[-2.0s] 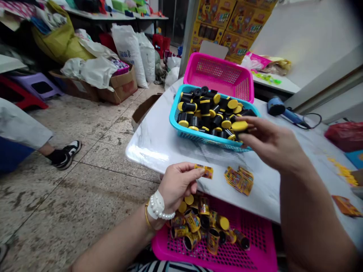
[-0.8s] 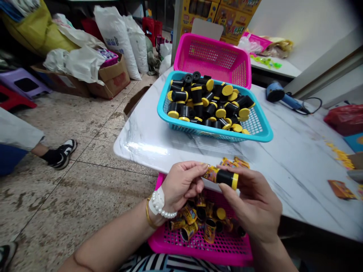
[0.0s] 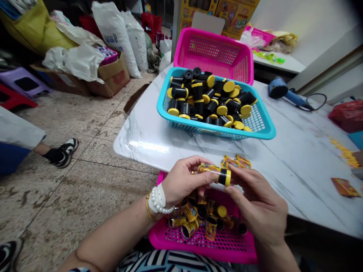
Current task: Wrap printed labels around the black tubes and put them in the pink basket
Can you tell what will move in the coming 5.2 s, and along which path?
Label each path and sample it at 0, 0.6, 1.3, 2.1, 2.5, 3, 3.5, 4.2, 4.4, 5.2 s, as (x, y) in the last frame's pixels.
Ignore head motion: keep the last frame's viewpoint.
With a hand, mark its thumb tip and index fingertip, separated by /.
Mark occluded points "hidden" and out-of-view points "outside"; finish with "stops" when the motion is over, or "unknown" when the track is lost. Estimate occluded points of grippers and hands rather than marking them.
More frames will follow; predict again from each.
black tube with yellow cap: (221, 176) (220, 179) (215, 179) (214, 205) (211, 204) (202, 200) hidden hidden hidden hidden
yellow printed label sleeve: (209, 171) (213, 175) (210, 176) (213, 202) (211, 202) (201, 199) hidden hidden hidden hidden
yellow printed label sleeve: hidden hidden hidden hidden hidden (228, 165) (219, 155) (204, 139) (204, 137) (218, 172)
left hand: (225, 175)/(216, 171) (225, 179)/(222, 174) (220, 180)/(214, 180) (217, 188)/(212, 204) (215, 188)/(210, 207) (211, 196)/(207, 192) (220, 170)/(216, 176) (202, 142)/(200, 143) (197, 139)/(196, 140) (208, 167)/(207, 177)
right hand: (223, 186)/(229, 168) (223, 192)/(227, 176) (217, 190)/(221, 178) (219, 211)/(218, 202) (220, 214)/(215, 209) (232, 162)/(231, 162) (222, 170)/(221, 157) (224, 145)/(221, 147) (228, 143)/(226, 147) (221, 175)/(215, 188)

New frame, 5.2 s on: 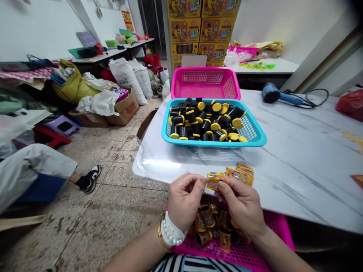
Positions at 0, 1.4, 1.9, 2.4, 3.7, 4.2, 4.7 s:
yellow printed label sleeve: (215, 181) (181, 161) (188, 172) (194, 176) (196, 185) (201, 192) (202, 188)
black tube with yellow cap: hidden (179, 132) (204, 174) (202, 182) (207, 187) (210, 190) (212, 188)
left hand: (204, 178)/(207, 186) (174, 161)/(175, 164) (182, 171)/(182, 175) (189, 172)/(191, 177) (204, 192)/(204, 182) (212, 194)/(214, 184) (208, 188)/(215, 187)
right hand: (219, 184)/(217, 196) (180, 138)/(176, 128) (208, 180)/(205, 166) (206, 185)/(195, 166) (214, 195)/(211, 181) (216, 196)/(209, 182) (219, 199)/(214, 181)

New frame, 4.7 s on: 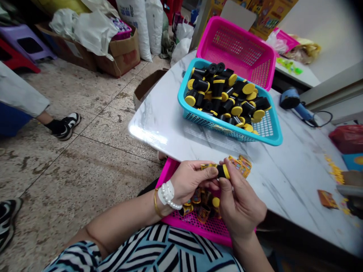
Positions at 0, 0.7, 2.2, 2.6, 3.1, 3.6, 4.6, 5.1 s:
yellow printed label sleeve: (208, 168) (222, 157) (222, 159) (222, 161) (224, 165) (207, 142) stops
black tube with yellow cap: (222, 172) (236, 156) (232, 157) (231, 157) (233, 164) (220, 159) (223, 160) (221, 164)
left hand: (224, 170)/(223, 171) (233, 153)/(234, 158) (236, 161)/(235, 153) (233, 163)/(235, 156) (229, 170)/(233, 161) (219, 163)/(221, 151) (226, 167)/(220, 162) (227, 175)/(217, 165)
right hand: (221, 182)/(230, 166) (241, 161)/(245, 150) (235, 162)/(242, 154) (231, 168)/(238, 158) (236, 171)/(245, 162) (222, 165)/(224, 156) (220, 158)/(223, 158) (221, 160)/(223, 164)

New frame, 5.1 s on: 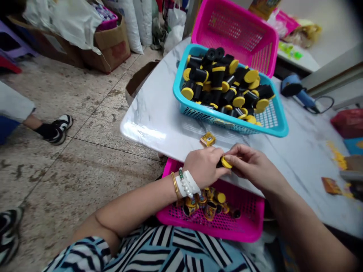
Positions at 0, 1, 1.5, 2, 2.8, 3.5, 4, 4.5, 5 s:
yellow printed label sleeve: (208, 140) (213, 150) (214, 182) (200, 180) (212, 167) (220, 174) (214, 177) (214, 177) (218, 180)
black tube with yellow cap: (224, 162) (231, 155) (231, 155) (231, 155) (230, 169) (230, 179) (220, 181) (218, 179) (221, 182)
left hand: (231, 173)/(219, 163) (211, 152)/(204, 155) (208, 184)/(205, 185) (201, 176)/(196, 180) (213, 165)/(203, 168) (210, 163)/(205, 161) (221, 188)/(217, 169) (219, 184)/(214, 170) (224, 175)/(216, 178)
right hand: (224, 158)/(226, 162) (246, 177)/(253, 160) (216, 184)/(212, 189) (217, 176)/(220, 167) (234, 173)/(235, 161) (226, 186)/(239, 172) (221, 193)/(230, 176) (222, 189)/(228, 178) (223, 189)/(223, 171)

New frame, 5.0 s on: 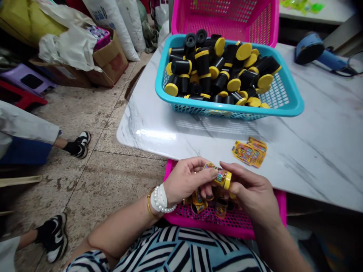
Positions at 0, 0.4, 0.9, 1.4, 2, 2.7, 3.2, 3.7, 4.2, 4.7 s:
yellow printed label sleeve: (217, 175) (219, 185) (221, 193) (216, 186) (215, 190) (213, 191) (208, 191) (214, 200) (221, 207) (220, 210)
black tube with yellow cap: (221, 178) (223, 187) (222, 195) (220, 188) (219, 191) (216, 192) (210, 193) (218, 202) (225, 209) (222, 212)
left hand: (221, 170)/(216, 173) (221, 178)/(215, 183) (223, 184)/(220, 187) (218, 181)/(214, 184) (225, 198)/(223, 184) (221, 197)/(213, 188) (220, 198)/(213, 190) (228, 210)/(221, 200) (235, 214)/(225, 202) (225, 209)/(218, 206)
right hand: (224, 185)/(222, 165) (226, 193)/(227, 184) (229, 205)/(230, 202) (225, 198)/(234, 182) (225, 200)/(228, 185) (223, 203)/(224, 189) (220, 202)/(219, 188) (223, 212)/(226, 200) (231, 215)/(230, 202) (226, 215)/(225, 211)

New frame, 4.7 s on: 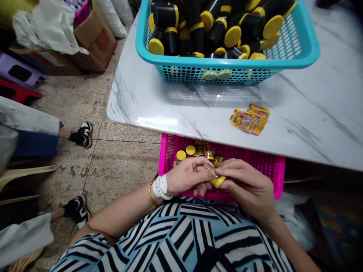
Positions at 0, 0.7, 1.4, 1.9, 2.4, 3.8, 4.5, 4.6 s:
yellow printed label sleeve: (214, 176) (217, 169) (212, 166) (209, 169) hidden hidden hidden hidden
black tube with yellow cap: (217, 178) (219, 170) (215, 169) (213, 173) hidden hidden hidden hidden
yellow printed label sleeve: hidden hidden hidden hidden (240, 114) (223, 107) (253, 65) (282, 5)
left hand: (219, 174)/(214, 174) (217, 166)/(214, 170) (219, 160)/(213, 174) (224, 173)/(213, 175) (229, 135)/(217, 126) (210, 119)/(203, 121) (262, 66)/(241, 70) (284, 3)/(249, 29)
right hand: (221, 180)/(219, 175) (224, 172)/(222, 168) (223, 172)/(221, 166) (231, 164)/(228, 160) (242, 118)/(240, 121) (228, 113)/(218, 125) (266, 66)/(247, 89) (281, 22)/(255, 65)

